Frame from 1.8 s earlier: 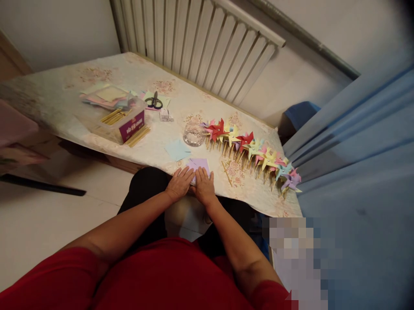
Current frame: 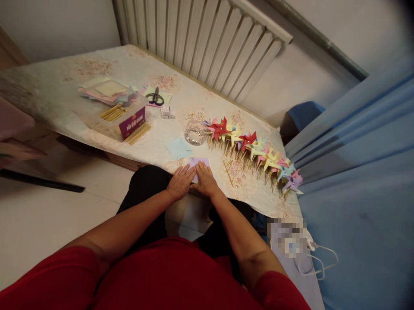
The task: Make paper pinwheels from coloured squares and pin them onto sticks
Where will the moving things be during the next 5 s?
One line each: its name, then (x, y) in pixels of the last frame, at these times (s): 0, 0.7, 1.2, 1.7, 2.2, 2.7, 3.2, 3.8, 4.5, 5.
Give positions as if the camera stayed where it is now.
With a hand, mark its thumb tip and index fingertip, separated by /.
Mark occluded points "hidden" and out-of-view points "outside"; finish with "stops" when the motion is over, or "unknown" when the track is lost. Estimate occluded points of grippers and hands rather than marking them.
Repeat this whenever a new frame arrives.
purple paper square: (197, 167) (196, 168) (196, 168) (200, 168) (201, 168) (201, 168) (201, 168) (205, 166) stops
left hand: (190, 182)/(198, 171) (189, 181)/(196, 173) (190, 181)/(195, 173) (186, 183)/(196, 171) (185, 175)/(188, 169) (192, 169)/(192, 166) (191, 167)/(190, 165) (193, 163)/(191, 162) (197, 160)/(197, 159) (197, 161)/(198, 159)
right hand: (190, 185)/(195, 165) (193, 170)/(193, 162) (190, 168)/(190, 160) (214, 171)/(213, 165) (219, 173)/(216, 167) stops

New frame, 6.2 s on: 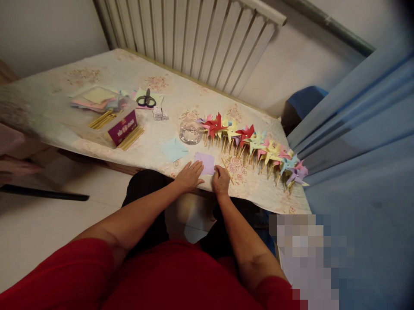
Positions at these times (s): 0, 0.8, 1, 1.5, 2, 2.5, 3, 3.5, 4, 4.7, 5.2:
left hand: (202, 180)/(204, 167) (199, 180)/(201, 169) (199, 175)/(201, 169) (201, 164)/(201, 166) (201, 165)/(204, 166) (200, 165)/(204, 164) (200, 165)/(204, 164) (199, 164)/(204, 164) (198, 166)/(205, 162) (199, 166)/(206, 160) (213, 161)/(217, 155)
right hand: (218, 173)/(214, 167) (203, 176)/(201, 169) (203, 176)/(201, 168) (204, 176)/(201, 167) (204, 176)/(200, 167) (204, 176)/(201, 167) (204, 176)/(200, 166) (202, 175)/(200, 166) (201, 175)/(199, 165) (198, 175)/(199, 164) (198, 176)/(201, 167)

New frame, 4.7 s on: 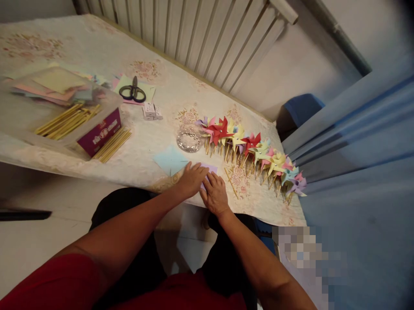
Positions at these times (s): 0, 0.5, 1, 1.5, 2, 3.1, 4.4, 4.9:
left hand: (202, 178)/(209, 171) (218, 173)/(221, 165) (218, 173)/(220, 165) (216, 165)/(217, 160) (199, 149)/(208, 152) (211, 172)/(217, 166) stops
right hand: (200, 189)/(201, 176) (200, 190)/(202, 179) (199, 190)/(202, 178) (199, 189)/(201, 177) (200, 188)/(201, 176) (201, 188)/(206, 174) (204, 189)/(211, 175) (203, 188)/(211, 176)

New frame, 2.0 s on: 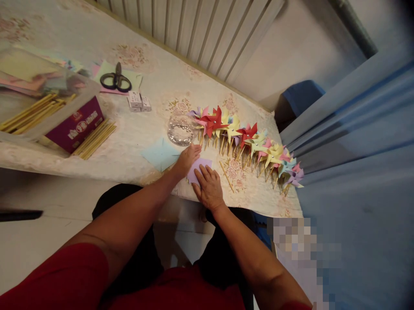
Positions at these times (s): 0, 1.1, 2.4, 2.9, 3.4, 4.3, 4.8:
left hand: (191, 143)/(202, 145) (205, 167)/(211, 160) (205, 169)/(210, 161) stops
right hand: (193, 184)/(195, 170) (195, 183)/(199, 169) (198, 184)/(205, 170) stops

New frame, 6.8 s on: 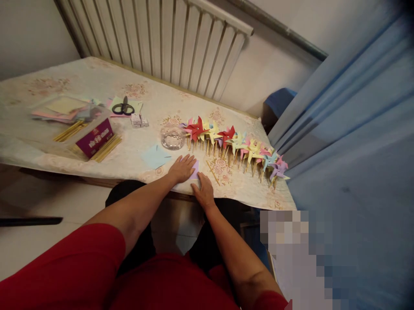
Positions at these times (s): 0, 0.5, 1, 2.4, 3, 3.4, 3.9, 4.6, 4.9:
left hand: (194, 169)/(197, 160) (193, 169)/(197, 161) (193, 168)/(196, 161) (186, 177)/(190, 169) (185, 178)/(190, 169) unknown
right hand: (192, 183)/(197, 172) (187, 180)/(192, 167) (187, 180)/(193, 167) (187, 180)/(192, 170) (187, 181)/(189, 170) (186, 180)/(189, 171) (187, 181)/(190, 171) (213, 176)/(214, 170) (215, 175)/(215, 173)

